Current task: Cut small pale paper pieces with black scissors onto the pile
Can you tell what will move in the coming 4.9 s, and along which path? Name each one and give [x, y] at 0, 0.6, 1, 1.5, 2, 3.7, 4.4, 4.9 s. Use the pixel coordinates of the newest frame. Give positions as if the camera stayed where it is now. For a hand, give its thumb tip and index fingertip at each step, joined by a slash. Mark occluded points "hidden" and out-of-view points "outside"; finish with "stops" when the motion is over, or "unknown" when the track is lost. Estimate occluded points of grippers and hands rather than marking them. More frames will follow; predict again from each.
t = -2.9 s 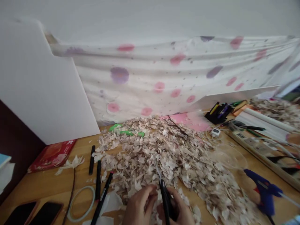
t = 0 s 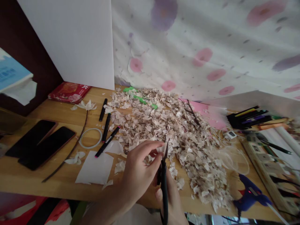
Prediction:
black scissors: [164, 165] [162, 165] [163, 166] [164, 170] [163, 170] [167, 172] [177, 160] [181, 160]
small pale petal-like piece: [160, 149] [158, 149] [158, 149] [158, 152] [157, 153] [155, 160] [157, 169] [157, 167]
left hand: [159, 152]/[166, 146] [156, 151]/[162, 145] [156, 153]/[161, 147] [154, 152]/[159, 150] [151, 154]/[157, 152] [154, 155]/[154, 150] [156, 162]/[159, 162] [152, 162]/[153, 157]
right hand: [156, 188]/[158, 160] [155, 184]/[154, 166] [155, 185]/[156, 166] [154, 191]/[156, 174] [155, 189]/[157, 171] [162, 192]/[160, 175] [155, 173]/[162, 164] [158, 169]/[166, 162]

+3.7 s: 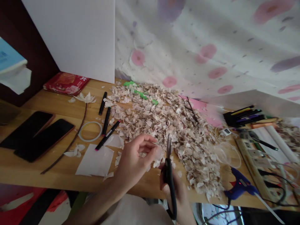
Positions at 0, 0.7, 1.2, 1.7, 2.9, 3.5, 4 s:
black scissors: [168, 164] [178, 153] [182, 153] [182, 154] [175, 145] [161, 160] [158, 160]
small pale petal-like piece: [158, 153] [160, 162] [159, 159] [159, 159] [156, 169] [159, 143] [158, 146]
left hand: [157, 148]/[157, 143] [159, 154]/[161, 155] [155, 155]/[155, 151] [157, 156]/[157, 157] [154, 165]/[157, 166] [155, 144]/[157, 142] [154, 145]/[157, 145]
right hand: [164, 183]/[160, 167] [157, 165]/[163, 157] [160, 162]/[167, 155] [159, 162]/[167, 155] [158, 160]/[164, 149] [154, 190]/[157, 157] [149, 192]/[155, 157]

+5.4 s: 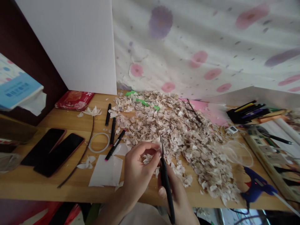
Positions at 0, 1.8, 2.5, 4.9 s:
black scissors: [163, 162] [170, 168] [171, 168] hidden
small pale petal-like piece: [160, 149] [163, 151] [167, 157] [163, 156]
left hand: [158, 151]/[160, 149] [160, 153]/[161, 153] [165, 157]/[169, 157] [163, 155]/[159, 152]
right hand: [160, 188]/[158, 162] [168, 194]/[163, 167] [169, 193]/[164, 169] unknown

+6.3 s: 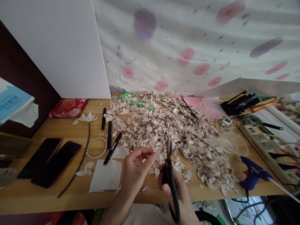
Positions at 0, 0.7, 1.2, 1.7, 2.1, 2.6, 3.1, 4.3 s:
black scissors: hidden [173, 156] [156, 163] [176, 152] [177, 153] [176, 150] [171, 159] [157, 163]
small pale petal-like piece: [157, 153] [155, 163] [148, 151] [151, 156] [155, 159] [157, 163] [152, 158] [154, 147]
left hand: [156, 153]/[154, 153] [154, 160]/[151, 161] [146, 150]/[142, 149] [153, 155]/[150, 156] [153, 158]/[152, 157] [156, 163]/[154, 163] [152, 157]/[153, 156] [151, 150]/[156, 146]

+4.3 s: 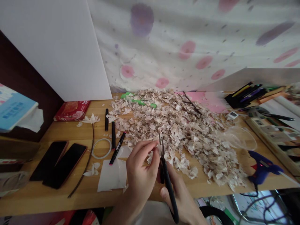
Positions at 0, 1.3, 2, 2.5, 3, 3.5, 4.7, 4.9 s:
black scissors: [163, 162] [164, 159] [180, 149] [183, 150] [180, 164] [173, 168] [169, 167] [169, 168]
small pale petal-like piece: [159, 146] [159, 147] [164, 157] [171, 159] [171, 153] [166, 155] [159, 156] [159, 156]
left hand: [156, 149]/[161, 145] [156, 148]/[160, 145] [163, 154]/[159, 146] [168, 154]/[165, 152] [167, 151]/[164, 149] [165, 154]/[164, 153] [160, 155]/[159, 154] [159, 156]/[158, 155]
right hand: [158, 188]/[155, 166] [159, 181]/[160, 177] [164, 160]/[169, 155] [172, 163]/[173, 158] [177, 187]/[173, 161] [171, 191]/[170, 165] [163, 188]/[168, 165] [163, 188]/[167, 166]

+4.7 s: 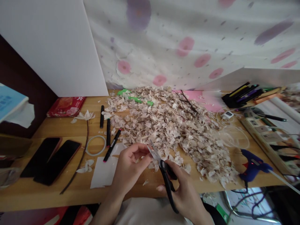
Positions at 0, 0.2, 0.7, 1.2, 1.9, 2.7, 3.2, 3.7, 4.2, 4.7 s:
black scissors: [162, 165] [162, 165] [160, 165] [159, 166] [158, 166] [168, 158] [169, 163] [162, 159] [170, 148] [175, 141]
small pale petal-like piece: [152, 154] [151, 153] [150, 151] [148, 153] [148, 155] [153, 169] [152, 175] [145, 173] [85, 167] [85, 166]
left hand: [153, 153]/[151, 151] [152, 154]/[151, 152] [150, 155]/[149, 154] [149, 156]/[148, 156] [147, 157]/[146, 156] [153, 166]/[152, 160] [147, 171]/[150, 169] [142, 171]/[142, 170] [82, 166]/[85, 165] [80, 164]/[82, 165]
right hand: [155, 185]/[161, 163] [155, 185]/[160, 164] [154, 184]/[160, 163] [154, 186]/[159, 165] [153, 185]/[157, 166] [151, 175]/[155, 166] [153, 181]/[156, 171] [150, 175]/[152, 166] [158, 158]/[163, 154] [161, 149]/[167, 147]

